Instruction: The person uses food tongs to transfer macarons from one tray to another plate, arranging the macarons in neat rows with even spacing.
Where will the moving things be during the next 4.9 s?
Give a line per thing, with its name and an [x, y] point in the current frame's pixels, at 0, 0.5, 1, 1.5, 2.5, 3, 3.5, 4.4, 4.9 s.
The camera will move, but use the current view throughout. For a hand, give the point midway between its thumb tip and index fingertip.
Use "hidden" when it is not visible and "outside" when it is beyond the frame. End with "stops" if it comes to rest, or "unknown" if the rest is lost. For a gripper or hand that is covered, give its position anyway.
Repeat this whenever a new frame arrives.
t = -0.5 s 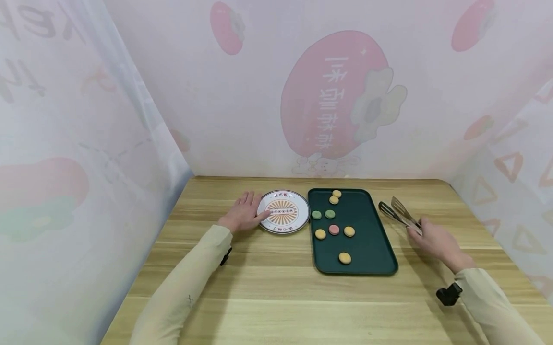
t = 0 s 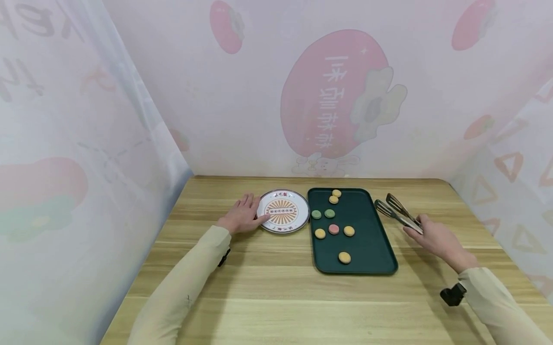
metal food tongs: [405, 218] [393, 221] [383, 224] [376, 229] [370, 242] [367, 250] [370, 257] stops
right hand: [400, 227] [390, 229] [381, 232] [376, 240] [369, 251] [368, 257] [370, 262] [373, 266] [373, 267]

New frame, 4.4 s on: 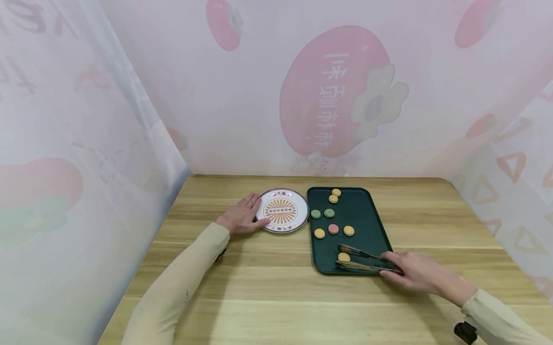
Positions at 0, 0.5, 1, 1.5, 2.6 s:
metal food tongs: [372, 263] [371, 261] [370, 259] [368, 253] [337, 228]
yellow macaron: [344, 258] [343, 257] [344, 253] [343, 245] [315, 221]
right hand: [373, 267] [372, 267] [372, 265] [370, 260] [342, 238]

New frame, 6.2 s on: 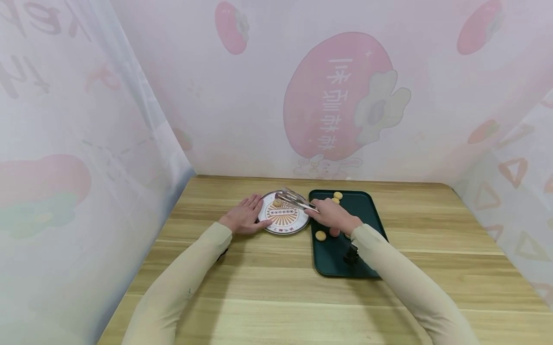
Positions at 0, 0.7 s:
metal food tongs: [298, 200] [312, 203]
right hand: [300, 211] [316, 216]

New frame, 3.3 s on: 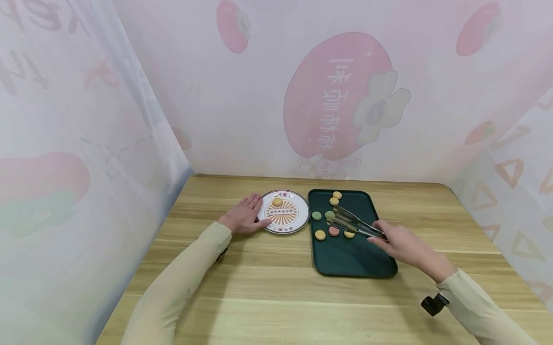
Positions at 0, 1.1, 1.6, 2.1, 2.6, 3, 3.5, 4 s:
metal food tongs: [358, 224] [373, 239] [372, 239] [372, 238] [369, 235] [365, 229] [353, 220] [340, 214]
yellow macaron: [349, 233] [349, 233] [349, 233] [350, 230] [348, 226] [344, 220] [333, 212] [322, 206]
right hand: [362, 235] [375, 247] [374, 248] [374, 248] [373, 245] [368, 240] [356, 231] [344, 224]

